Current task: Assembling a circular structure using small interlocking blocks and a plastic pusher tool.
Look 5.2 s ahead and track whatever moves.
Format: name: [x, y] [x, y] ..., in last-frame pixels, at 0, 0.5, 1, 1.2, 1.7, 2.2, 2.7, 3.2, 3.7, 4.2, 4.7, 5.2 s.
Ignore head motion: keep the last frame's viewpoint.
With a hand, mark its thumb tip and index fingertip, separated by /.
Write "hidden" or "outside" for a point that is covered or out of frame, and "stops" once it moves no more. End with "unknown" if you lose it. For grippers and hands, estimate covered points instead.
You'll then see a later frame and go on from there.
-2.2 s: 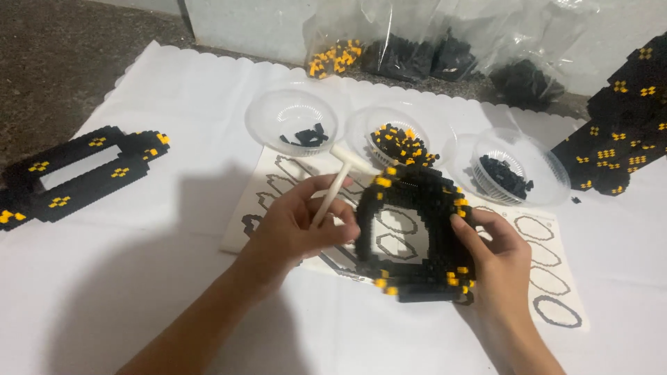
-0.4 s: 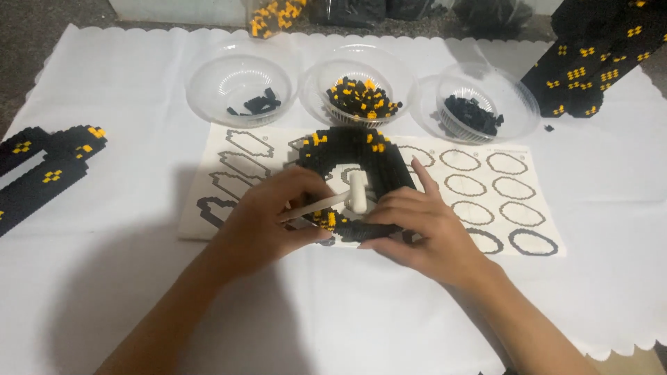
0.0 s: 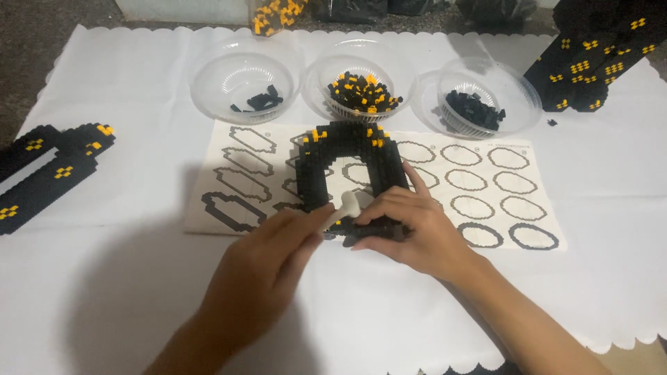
black and yellow block ring: [351, 182] [353, 183] [354, 182] [354, 183] [389, 192] [409, 190] [406, 193] [406, 196] [388, 194] [397, 189] [392, 190] [390, 179]
small white plastic mallet: [340, 214] [352, 226] [357, 223] [350, 211] [348, 187] [344, 169] [379, 160] [397, 164] [326, 161] [344, 164] [360, 153] [358, 166]
left hand: [316, 241]/[331, 211] [320, 267]/[338, 225] [318, 261]/[344, 220] [328, 236]/[320, 245] [364, 226]/[321, 225] [374, 210]/[318, 203] [358, 186]/[376, 156] [377, 180]/[387, 185] [347, 215]/[334, 194] [330, 178]/[335, 177] [330, 170]/[348, 152] [337, 184]/[339, 186]
right hand: [355, 249]/[362, 226] [356, 245]/[367, 206] [354, 244]/[363, 199] [384, 258]/[377, 162] [411, 232]/[413, 196] [418, 227]/[435, 170] [412, 235]/[449, 165] [406, 239]/[451, 165] [410, 230]/[409, 176] [417, 212]/[419, 178] [411, 214]/[415, 183] [388, 227]/[392, 202]

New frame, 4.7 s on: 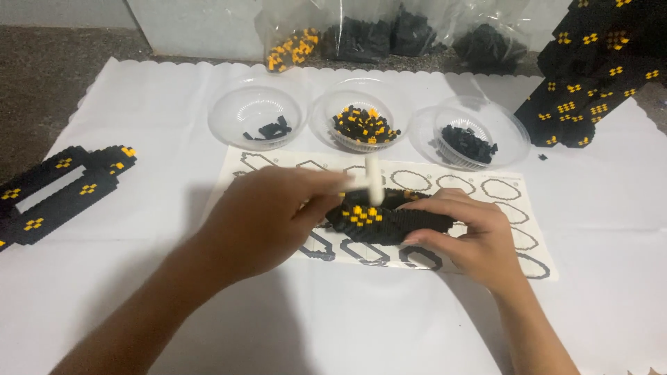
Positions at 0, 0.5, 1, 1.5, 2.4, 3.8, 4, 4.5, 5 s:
black and yellow block ring: [388, 217] [386, 206] [377, 210] [378, 210] [376, 204] [365, 205] [360, 209] [365, 212] [367, 204]
small white plastic mallet: [359, 183] [363, 199] [318, 230] [339, 242] [280, 165] hidden [267, 165] stops
left hand: [331, 197]/[348, 182] [337, 210]/[339, 211] [313, 246]/[321, 228] [305, 262]/[330, 233] [263, 190]/[269, 176] [309, 207]/[311, 182] [306, 204]/[307, 188] [307, 200]/[313, 185] [309, 202]/[320, 183]
right hand: [405, 240]/[409, 211] [383, 251]/[387, 228] [349, 255]/[348, 217] [350, 255]/[354, 219] [361, 247]/[368, 203] [428, 183]/[398, 181] [415, 187]/[393, 193] [417, 187]/[393, 192] [425, 185]/[399, 183]

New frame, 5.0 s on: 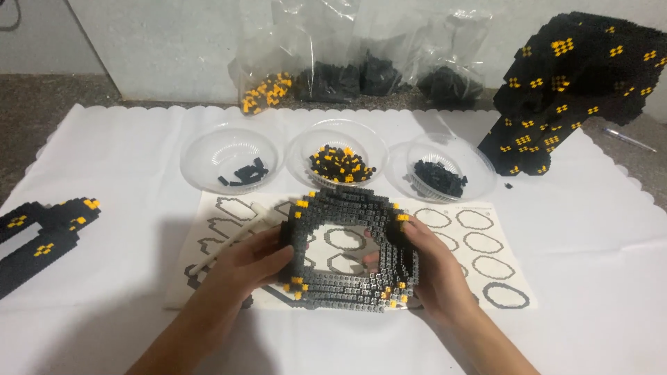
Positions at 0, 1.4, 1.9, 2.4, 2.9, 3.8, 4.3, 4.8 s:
black and yellow block ring: [348, 249] [344, 260] [336, 264] [348, 247] [346, 249] [357, 230] [366, 228] [360, 230]
small white plastic mallet: [243, 231] [243, 231] [243, 231] [243, 231] [243, 231] [243, 231] [269, 218] [301, 261]
left hand: [289, 252]/[299, 229] [289, 265]/[302, 236] [282, 241]/[297, 239] [255, 230]/[292, 204] [288, 249]/[288, 208] [284, 241]/[284, 222] [246, 232]/[259, 226] [283, 272]/[307, 240]
right hand: [404, 227]/[379, 224] [399, 238]/[360, 246] [396, 237]/[363, 234] [429, 235]/[376, 230] [420, 237]/[357, 240] [401, 247]/[359, 243] [410, 234]/[362, 233] [393, 247]/[360, 232]

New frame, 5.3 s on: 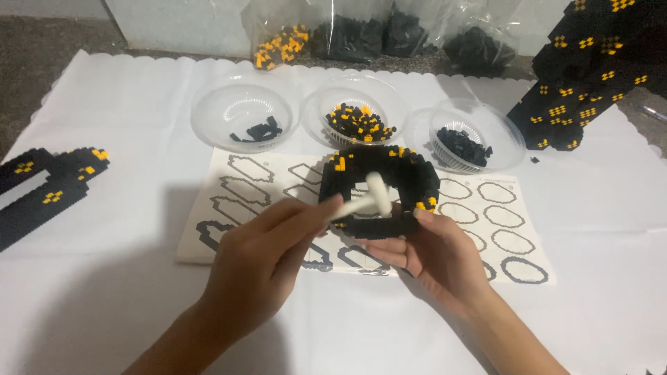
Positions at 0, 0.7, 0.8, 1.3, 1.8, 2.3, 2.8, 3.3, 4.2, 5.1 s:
black and yellow block ring: [379, 193] [381, 191] [381, 191] [359, 196] [365, 222] [375, 226] [379, 220] [376, 212] [382, 215] [366, 197]
small white plastic mallet: [361, 203] [274, 195] [262, 203] stops
left hand: [313, 228]/[336, 200] [261, 208]/[265, 190] [288, 198]/[291, 182] [304, 212]/[318, 181] [307, 214]/[329, 221] [332, 227]/[351, 239] [330, 223]/[353, 237] [329, 235]/[323, 182] [323, 232]/[327, 183] [300, 211]/[296, 174]
right hand: [413, 215]/[374, 202] [427, 237]/[380, 208] [431, 237]/[378, 208] [419, 242]/[375, 209] [439, 219]/[399, 217] [448, 216]/[410, 199] [452, 204]/[407, 194] [444, 194]/[381, 198] [404, 202]/[386, 203] [420, 206]/[389, 190]

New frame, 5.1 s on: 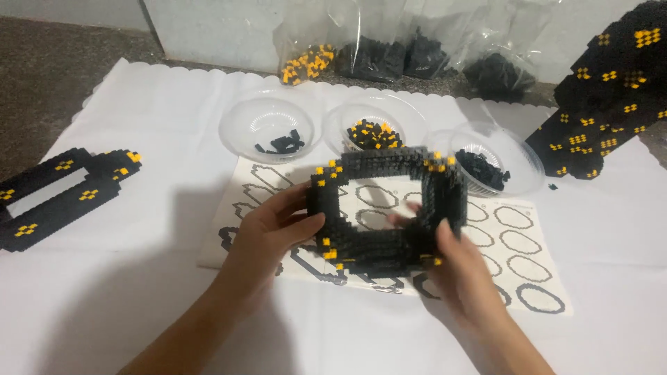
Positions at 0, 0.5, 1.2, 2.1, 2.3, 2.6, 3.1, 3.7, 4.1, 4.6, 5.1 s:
black and yellow block ring: [387, 213] [386, 222] [372, 228] [372, 234] [382, 244] [385, 250] [387, 254] [387, 250] [389, 257] [399, 262] [398, 258]
left hand: [322, 222]/[319, 185] [319, 218]/[323, 188] [309, 199]/[329, 204] [309, 200]/[328, 208] [321, 207]/[336, 213] [324, 209]/[347, 224] [330, 213]/[355, 225] [326, 211]/[349, 220] [334, 219]/[359, 229] [340, 222]/[365, 234] [355, 264]/[367, 233]
right hand: [440, 225]/[408, 206] [433, 223]/[406, 220] [446, 211]/[388, 223] [412, 283]/[433, 233] [409, 274]/[435, 230] [409, 280]/[443, 228] [418, 286]/[459, 261] [420, 289]/[447, 255] [380, 304]/[416, 257] [393, 292]/[420, 247] [382, 306]/[429, 257]

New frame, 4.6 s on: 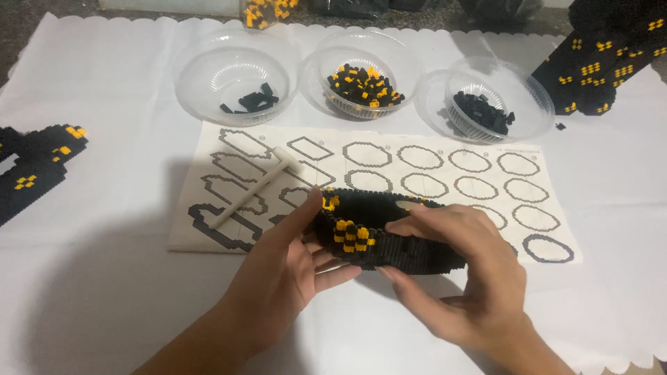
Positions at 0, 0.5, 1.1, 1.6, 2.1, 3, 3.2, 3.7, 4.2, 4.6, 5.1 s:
black and yellow block ring: [391, 231] [389, 228] [384, 229] [391, 226] [394, 227] [385, 229] [381, 225] [381, 228] [376, 224] [379, 215] [373, 210]
left hand: [317, 191]/[351, 201] [337, 241]/[348, 203] [350, 250]/[358, 233] [362, 246]/[363, 232] [368, 253]/[360, 239] [383, 256]/[374, 234] [376, 256]/[363, 214] [364, 256]/[361, 225] [356, 250]/[348, 230] [345, 240]/[334, 197] [331, 230]/[323, 205]
right hand: [385, 267]/[414, 213] [374, 283]/[426, 225] [375, 284]/[422, 215] [381, 282]/[433, 199] [374, 279]/[401, 225] [380, 281]/[427, 213] [388, 280]/[437, 215] [390, 284]/[450, 219] [384, 284]/[447, 206] [414, 260]/[427, 210] [417, 262]/[433, 209]

